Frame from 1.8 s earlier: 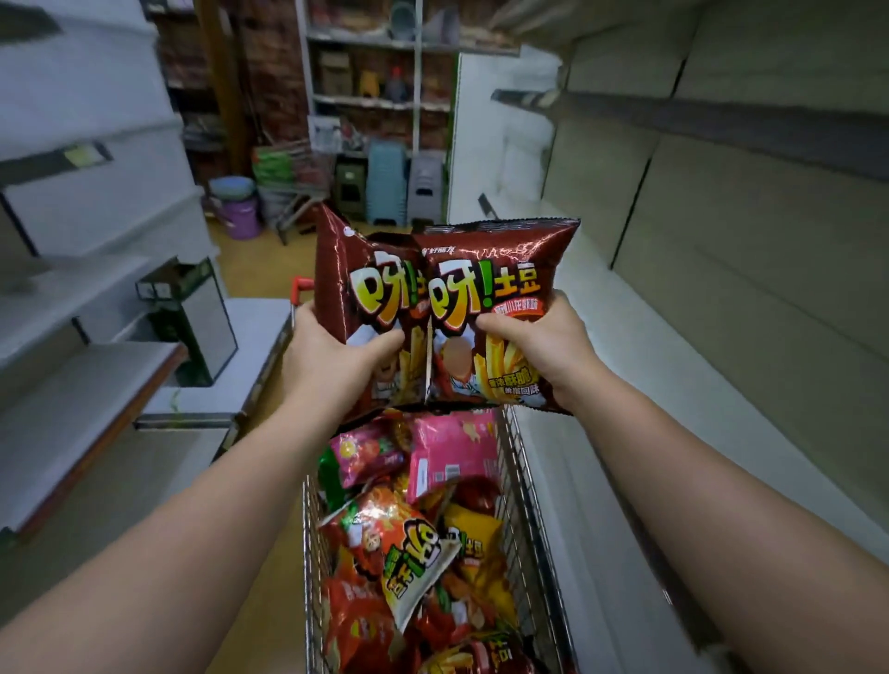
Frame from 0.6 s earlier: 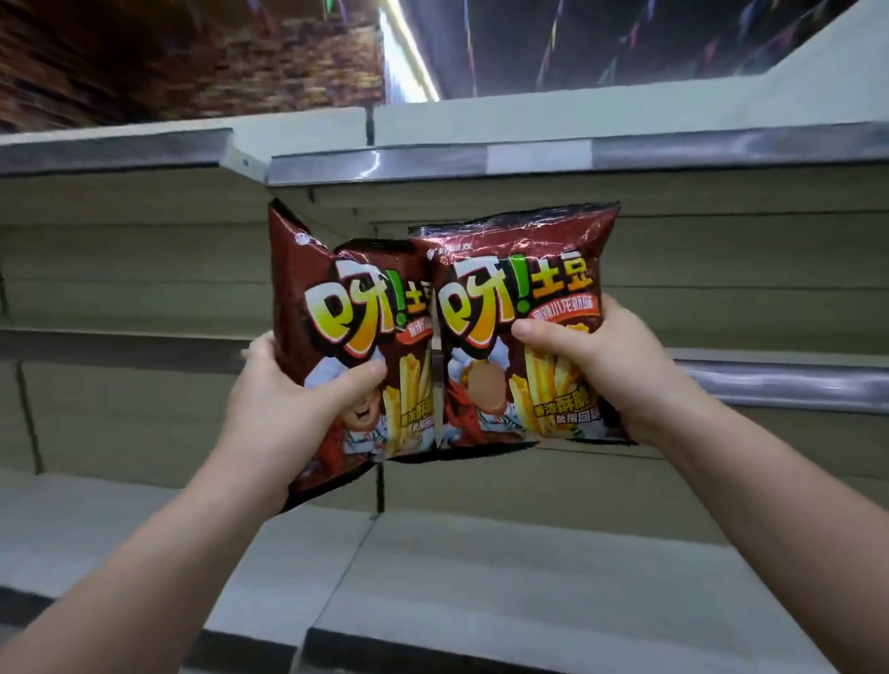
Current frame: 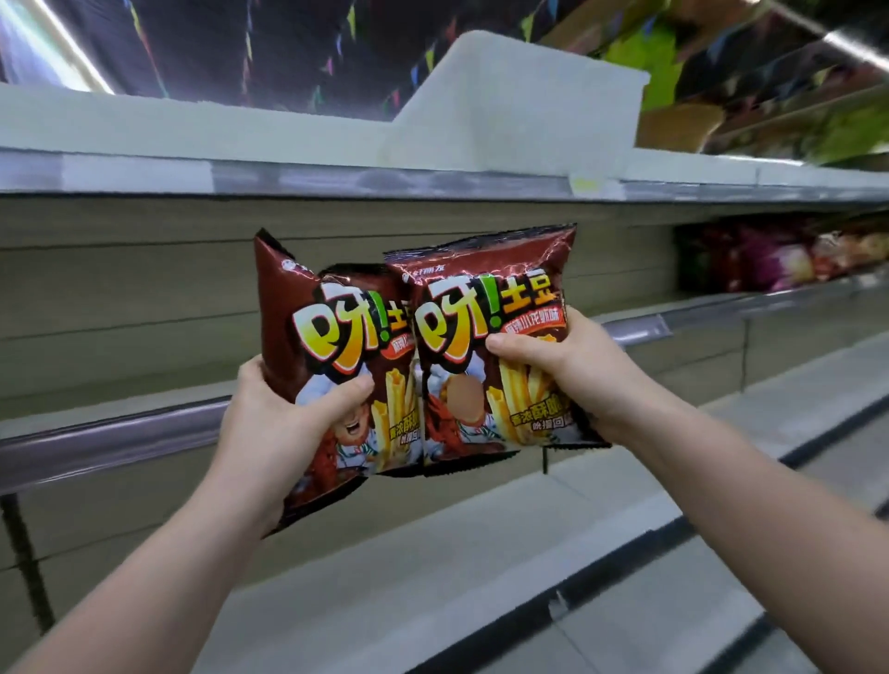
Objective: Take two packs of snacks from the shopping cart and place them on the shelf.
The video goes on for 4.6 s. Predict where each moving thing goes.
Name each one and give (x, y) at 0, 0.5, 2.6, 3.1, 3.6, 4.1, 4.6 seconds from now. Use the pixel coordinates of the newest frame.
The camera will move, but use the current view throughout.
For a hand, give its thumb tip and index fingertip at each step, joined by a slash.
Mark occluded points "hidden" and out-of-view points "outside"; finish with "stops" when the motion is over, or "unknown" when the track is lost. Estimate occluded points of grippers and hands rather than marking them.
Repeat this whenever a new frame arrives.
dark red potato snack bag: (340, 382) (498, 387) hidden hidden (751, 251) (740, 257) (723, 260)
dark red potato snack bag: (497, 347) (663, 381) (738, 262) (703, 262) (670, 264) hidden hidden
left hand: (382, 378)/(315, 347) (540, 397)/(483, 357) unknown
right hand: (481, 341)/(498, 319) (653, 371)/(671, 353) (735, 245)/(738, 255) (700, 251)/(703, 254) (685, 256)/(684, 250) (732, 253)/(725, 265) (715, 266)/(708, 263)

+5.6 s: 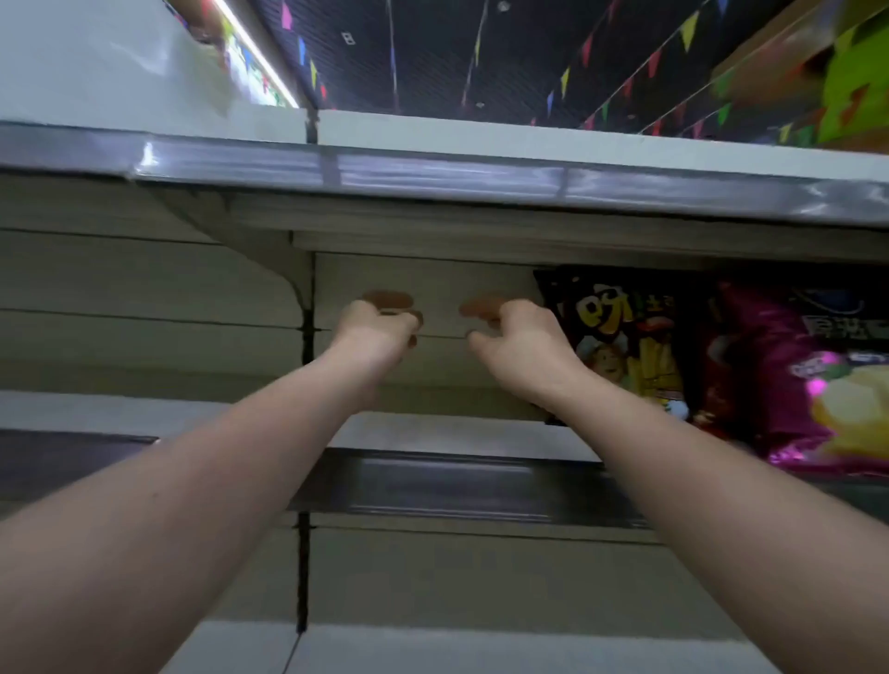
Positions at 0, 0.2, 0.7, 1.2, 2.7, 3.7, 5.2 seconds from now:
left hand: (415, 311)/(413, 302) (270, 309)/(267, 297) outside unknown
right hand: (467, 322)/(467, 303) (335, 337)/(325, 309) outside outside unknown

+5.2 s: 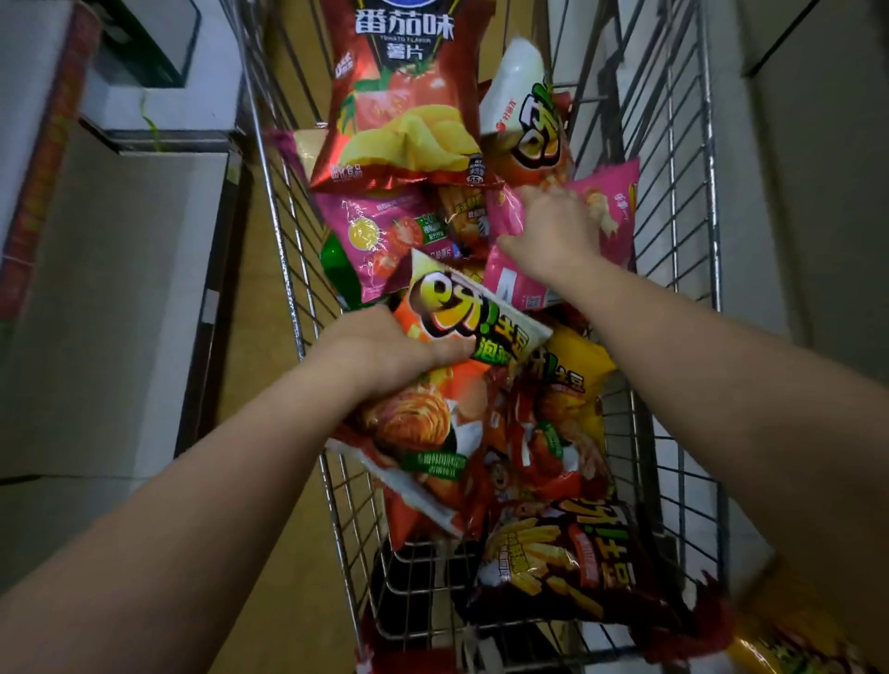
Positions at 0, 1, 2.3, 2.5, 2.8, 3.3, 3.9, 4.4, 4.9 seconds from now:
orange and white kimchi snack bag: (438, 389) (386, 274) (389, 320) (401, 324) (402, 330) (405, 260) hidden hidden hidden
pink Lay's chip bag: (563, 239) (592, 267) (510, 350) (512, 347) (505, 375) (565, 292) outside hidden hidden
left hand: (473, 336)/(423, 330) (412, 258)/(334, 227) (400, 308)/(335, 287) (420, 312)/(345, 286) (421, 313)/(359, 294) (432, 235)/(339, 200) unknown
right hand: (500, 232)/(522, 185) (669, 288)/(695, 257) (545, 356)/(534, 356) (487, 321)/(558, 323) (477, 352)/(512, 356) (507, 271)/(605, 255) unknown

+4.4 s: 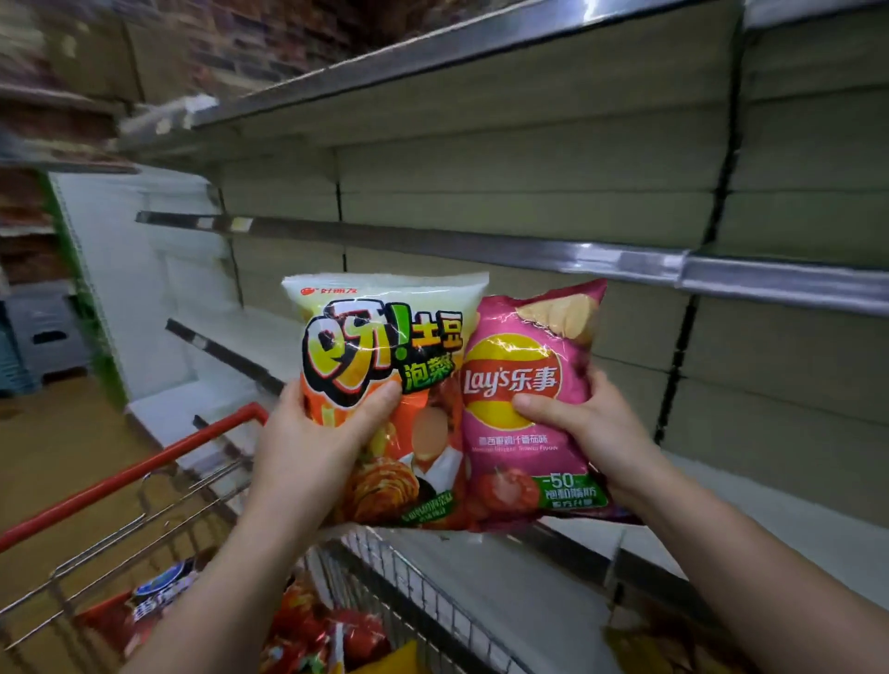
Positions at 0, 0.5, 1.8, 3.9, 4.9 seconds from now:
orange and white kimchi snack bag: (386, 403) outside hidden hidden hidden
pink Lay's chip bag: (535, 410) outside hidden hidden hidden
left hand: (397, 388)/(358, 368) outside/(815, 321) unknown
right hand: (511, 410)/(537, 367) outside unknown

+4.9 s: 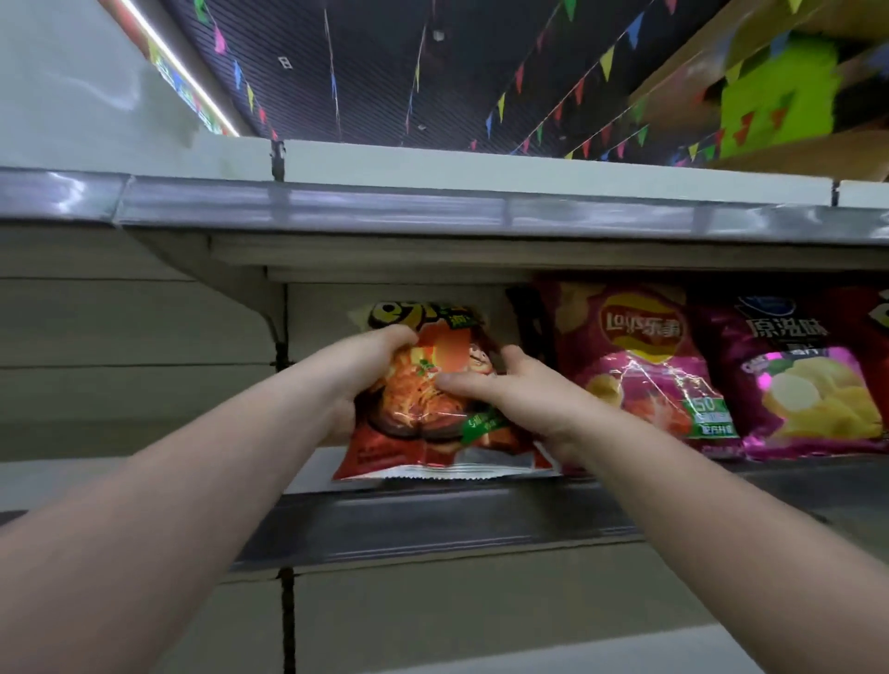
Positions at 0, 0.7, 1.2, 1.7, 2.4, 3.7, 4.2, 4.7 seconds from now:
orange and white kimchi snack bag: (433, 396) (460, 365) (470, 361) (463, 360) hidden hidden hidden hidden
left hand: (429, 342)/(432, 375) (460, 355)/(462, 365) (472, 364)/(473, 339) (418, 335)/(406, 318) outside unknown
right hand: (428, 376)/(466, 359) (468, 347)/(469, 346) (486, 353)/(489, 349) (441, 354)/(445, 373) outside unknown

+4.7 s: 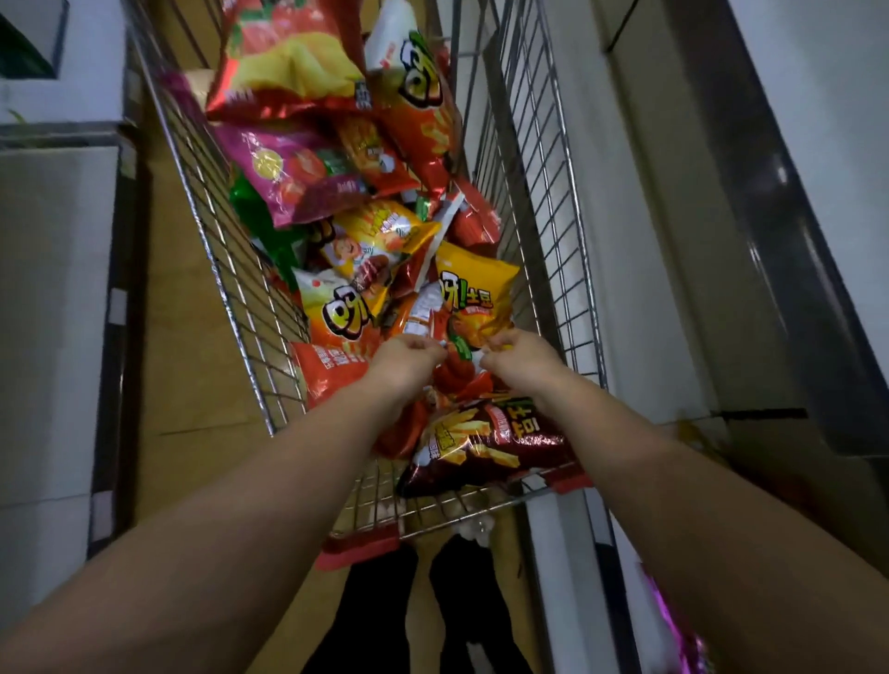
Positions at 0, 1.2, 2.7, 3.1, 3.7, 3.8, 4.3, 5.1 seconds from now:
orange and white kimchi snack bag: (461, 364) (384, 256) (503, 327) (501, 325) (508, 324) (518, 326) (486, 324) (585, 171)
red Lay's chip bag: (347, 382) (347, 382) (406, 312) (413, 316) (433, 339) (432, 307) (392, 294) (328, 90)
left hand: (443, 343)/(443, 347) (364, 289)/(334, 280) (428, 391)/(468, 317) (408, 362)/(412, 293) (393, 331)/(450, 282) (407, 327)/(429, 257) (400, 295)/(358, 262) (381, 145)/(257, 11)
right hand: (481, 355)/(484, 341) (473, 245)/(486, 285) (470, 314)/(497, 312) (482, 326)/(520, 319) (482, 320)/(516, 312) (480, 310)/(512, 307) (447, 310)/(494, 298) (523, 150)/(621, 122)

